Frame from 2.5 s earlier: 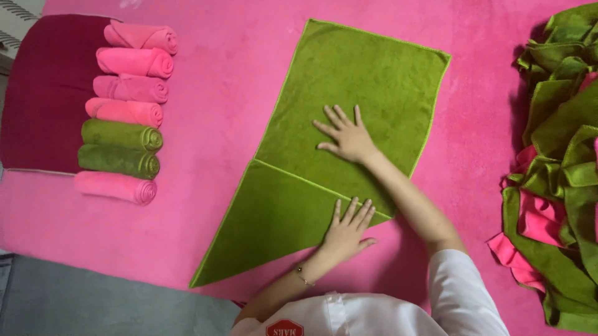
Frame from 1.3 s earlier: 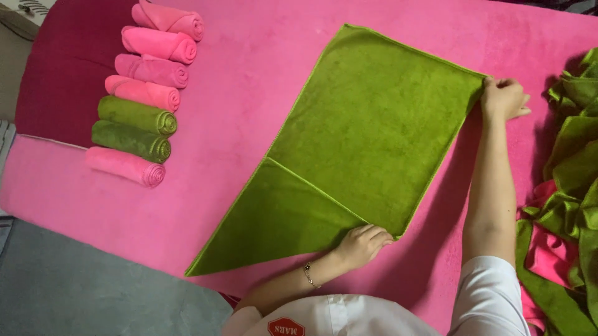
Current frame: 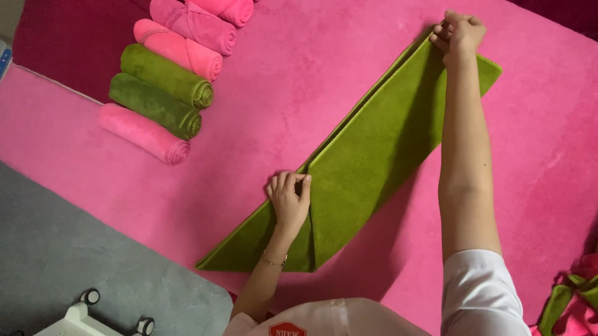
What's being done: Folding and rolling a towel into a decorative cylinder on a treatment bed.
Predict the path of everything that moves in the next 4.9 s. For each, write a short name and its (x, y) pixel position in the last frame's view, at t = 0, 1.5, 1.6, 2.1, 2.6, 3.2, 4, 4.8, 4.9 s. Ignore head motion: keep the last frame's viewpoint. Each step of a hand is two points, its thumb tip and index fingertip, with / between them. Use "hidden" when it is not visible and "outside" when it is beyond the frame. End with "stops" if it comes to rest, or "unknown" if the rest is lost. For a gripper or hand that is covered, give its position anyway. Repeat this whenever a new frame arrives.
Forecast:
green towel: (355, 168) (352, 162) (352, 160) (349, 171) (346, 177) (344, 188) (348, 178) (358, 158) (357, 158)
left hand: (309, 178)/(305, 183) (305, 169)/(301, 173) (305, 168)/(302, 173) (310, 168)/(302, 173) (309, 170)/(303, 168) (289, 256)/(271, 230) (344, 266)/(341, 237) (340, 262)/(336, 234) (340, 262)/(336, 234)
right hand: (446, 12)/(455, 18) (403, 58)/(418, 36) (400, 66)/(416, 45) (306, 270)/(305, 231) (298, 314)/(296, 306) (283, 314)/(278, 280) (364, 207)/(364, 176) (408, 68)/(422, 46) (406, 59)/(420, 38)

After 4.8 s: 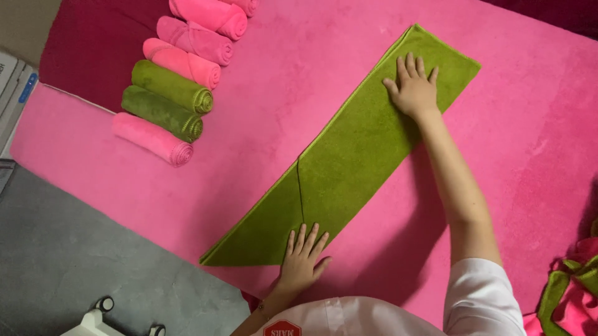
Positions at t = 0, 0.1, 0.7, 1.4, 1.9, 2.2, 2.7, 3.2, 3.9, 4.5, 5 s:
green towel: (344, 159) (344, 159) (337, 162) (332, 178) (333, 181) (335, 177) (332, 185) (264, 253) (366, 268) (358, 219) (361, 225)
left hand: (332, 259)/(327, 232) (332, 259)/(327, 232) (334, 263)/(325, 233) (323, 211)/(317, 183) (334, 244)/(324, 211) (319, 257)/(320, 244) (298, 265)/(298, 257) outside (214, 244)/(217, 240) (246, 180)/(247, 181) (220, 247)/(215, 248)
right hand: (385, 73)/(398, 53) (383, 66)/(396, 46) (315, 184)/(318, 148) (277, 305)/(274, 271) (281, 333)/(276, 314) (314, 310)/(310, 304) (341, 215)/(321, 207) (362, 189)/(349, 182) (536, 223)/(540, 226) (496, 173)/(512, 179) (508, 243)/(524, 243)

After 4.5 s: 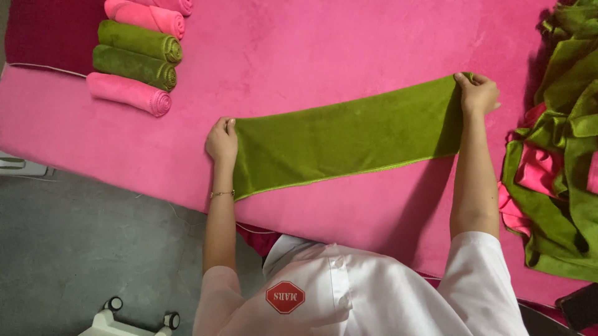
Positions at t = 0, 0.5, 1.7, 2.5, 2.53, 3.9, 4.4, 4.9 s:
left hand: (230, 120)/(232, 123) (217, 188)/(213, 193) (249, 156)/(227, 140) (235, 179)/(217, 167) (226, 182)/(208, 171) (462, 77)/(458, 74) (462, 82)/(465, 67) (419, 114)/(415, 85)
right hand: (454, 71)/(469, 76) (474, 127)/(487, 124) (436, 97)/(449, 73) (458, 134)/(474, 115) (466, 132)/(481, 115) (474, 138)/(484, 144) (439, 128)/(453, 113) (455, 138)/(480, 121)

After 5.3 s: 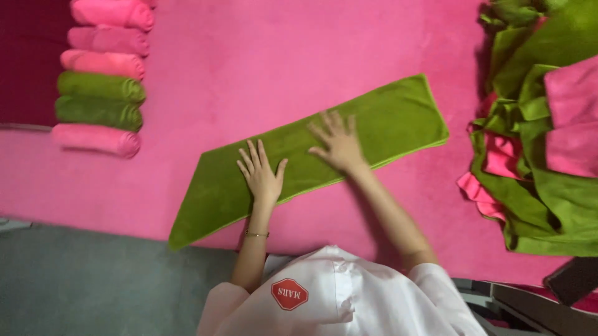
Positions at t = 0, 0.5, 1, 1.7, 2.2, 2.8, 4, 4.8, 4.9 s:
green towel: (304, 156) (300, 157) (287, 158) (296, 151) (293, 157) (290, 156) (311, 156) (289, 163) (289, 161)
left hand: (287, 159)/(260, 141) (187, 218)/(162, 213) (244, 155)/(235, 139) (241, 153)/(232, 137) (249, 173)/(225, 156) (373, 127)/(361, 99) (391, 81)/(397, 71) (326, 102)/(331, 104) (334, 100)/(341, 98)
right hand: (309, 149)/(309, 124) (389, 98)/(412, 81) (282, 152)/(282, 127) (265, 177)/(261, 154) (389, 133)/(410, 110) (427, 127)/(442, 120) (415, 145)/(427, 139) (354, 167)/(357, 160) (363, 161)/(366, 150)

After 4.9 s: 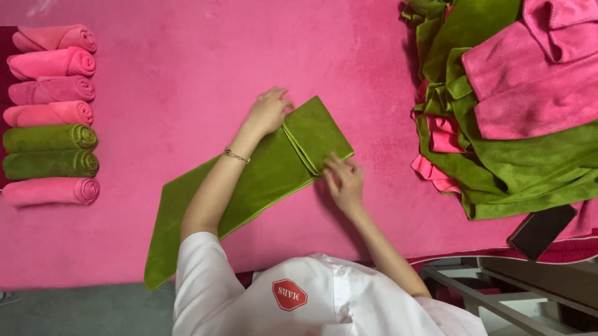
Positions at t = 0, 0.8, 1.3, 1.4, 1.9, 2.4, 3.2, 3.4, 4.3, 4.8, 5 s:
green towel: (254, 182) (257, 188) (248, 189) (246, 188) (246, 187) (257, 184) (259, 183) (255, 180) (257, 184) (266, 176) (264, 176)
left hand: (287, 115)/(293, 112) (309, 110)/(304, 89) (298, 131)/(290, 111) (299, 128)/(288, 105) (336, 132)/(342, 114) (318, 107)/(334, 93) (311, 105)/(311, 111) (306, 113)/(305, 114) (321, 118)/(321, 120) (325, 113)/(322, 114) (316, 117)/(315, 118)
right hand: (324, 168)/(325, 158) (330, 168)/(359, 145) (305, 175)/(328, 144) (309, 184)/(333, 154) (323, 146)/(338, 127) (349, 150)/(352, 141) (341, 157)/(346, 157) (339, 163)/(340, 155) (334, 156)/(338, 148) (342, 142)/(342, 140) (337, 161)/(334, 143)

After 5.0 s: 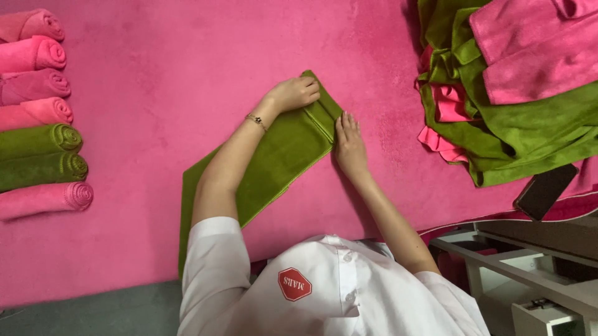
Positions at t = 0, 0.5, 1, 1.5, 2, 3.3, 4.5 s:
green towel: (266, 159) (274, 160) (281, 159) (271, 163) (279, 156) (282, 153) (279, 146)
left hand: (316, 93)/(314, 94) (326, 86)/(326, 89) (329, 84)/(329, 84) (312, 101)/(318, 93) (313, 83)/(314, 82) (323, 110)/(330, 87) (313, 110)/(315, 81)
right hand: (341, 137)/(337, 118) (343, 129)/(342, 110) (349, 121)/(350, 110) (339, 132)/(335, 116) (333, 126)/(339, 111) (271, 163)/(267, 139) (299, 139)/(292, 131)

